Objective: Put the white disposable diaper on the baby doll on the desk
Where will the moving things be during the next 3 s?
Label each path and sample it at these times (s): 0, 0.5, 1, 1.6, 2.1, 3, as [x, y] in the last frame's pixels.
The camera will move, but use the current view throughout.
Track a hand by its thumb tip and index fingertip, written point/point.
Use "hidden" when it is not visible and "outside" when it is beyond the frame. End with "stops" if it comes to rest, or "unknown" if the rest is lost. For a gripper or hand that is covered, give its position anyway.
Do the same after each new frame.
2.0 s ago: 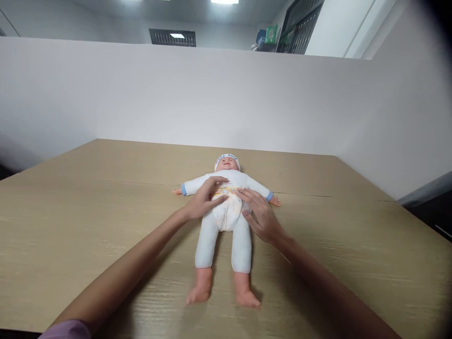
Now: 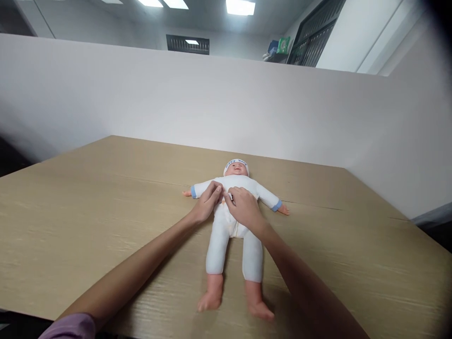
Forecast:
left hand: [222, 187]/[223, 195] [226, 205]/[221, 205] [235, 238]/[224, 232] [230, 232]/[226, 233] [229, 231]/[223, 227] [229, 224]/[228, 222]
right hand: [227, 194]/[230, 203] [243, 197]/[253, 202] [241, 238]/[245, 239] [240, 246]/[238, 235] [244, 233]/[252, 228] [248, 230]/[250, 233]

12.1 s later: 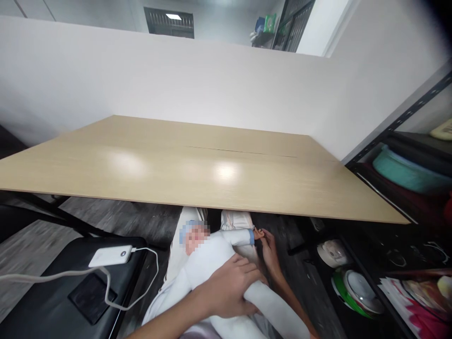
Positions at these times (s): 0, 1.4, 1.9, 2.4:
baby doll in white clothes: [219, 270] [234, 231] [225, 197] [222, 164]
left hand: [261, 325]/[269, 290] [197, 211]/[196, 197] [194, 183]/[193, 177] [202, 154]/[197, 150]
right hand: [259, 233]/[255, 228] [262, 204]/[262, 200] [254, 188]/[252, 179] [246, 161]/[245, 155]

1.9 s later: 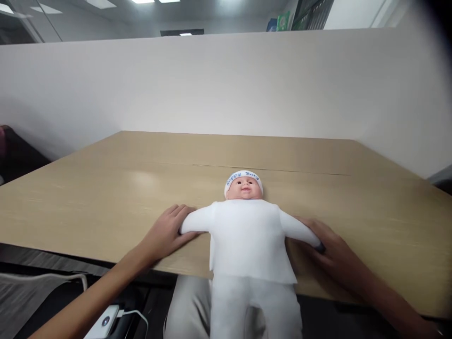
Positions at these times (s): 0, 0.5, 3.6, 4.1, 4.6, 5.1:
baby doll in white clothes: [250, 264] [240, 190] [238, 164] stops
white disposable diaper: hidden hidden hidden [243, 271] [238, 256] [239, 257]
left hand: [199, 230]/[197, 216] [212, 176]/[206, 169] unknown
right hand: [298, 240]/[290, 221] [275, 183]/[272, 174] unknown

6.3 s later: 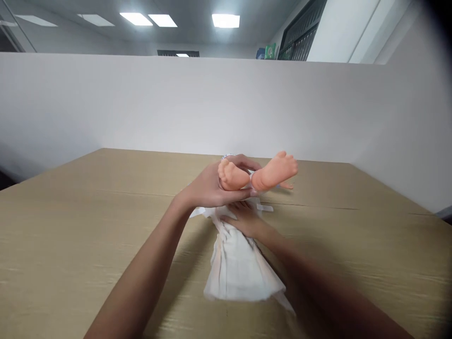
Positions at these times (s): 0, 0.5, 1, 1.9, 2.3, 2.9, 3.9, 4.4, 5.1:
baby doll in white clothes: [247, 181] [249, 182] [250, 187] [237, 200] [235, 199] [235, 198] [238, 221] stops
white disposable diaper: [237, 252] [236, 248] [236, 244] [239, 246] [239, 246] [239, 246] [238, 240] [236, 201] [238, 226]
left hand: [254, 193]/[261, 172] [255, 196]/[262, 176] [257, 203]/[267, 183] [218, 257]/[229, 244] [209, 261]/[227, 247] [210, 261]/[230, 248] [220, 253]/[230, 247] [232, 183]/[230, 183] [222, 191]/[218, 190]

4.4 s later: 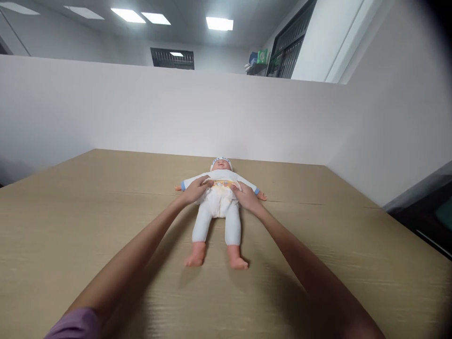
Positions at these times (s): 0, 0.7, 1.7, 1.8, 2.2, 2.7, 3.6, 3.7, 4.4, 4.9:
white disposable diaper: [220, 198] [221, 218] [223, 223] [223, 224] [221, 226] [220, 221] [218, 226] [218, 226] stops
left hand: [217, 182]/[216, 183] [208, 189]/[205, 188] [241, 215]/[237, 200] [241, 216]/[237, 200] [239, 215]/[236, 200] [207, 207]/[210, 199] [197, 201]/[194, 211] [204, 201]/[200, 210] [209, 208]/[200, 205] [214, 248]/[209, 247]
right hand: [230, 185]/[229, 187] [249, 210]/[251, 210] [257, 214]/[263, 223] [254, 209]/[260, 218] [234, 204]/[235, 206] [238, 225]/[229, 205] [205, 208]/[214, 207] [205, 209]/[214, 208] [218, 201]/[219, 202] [231, 247]/[232, 251]

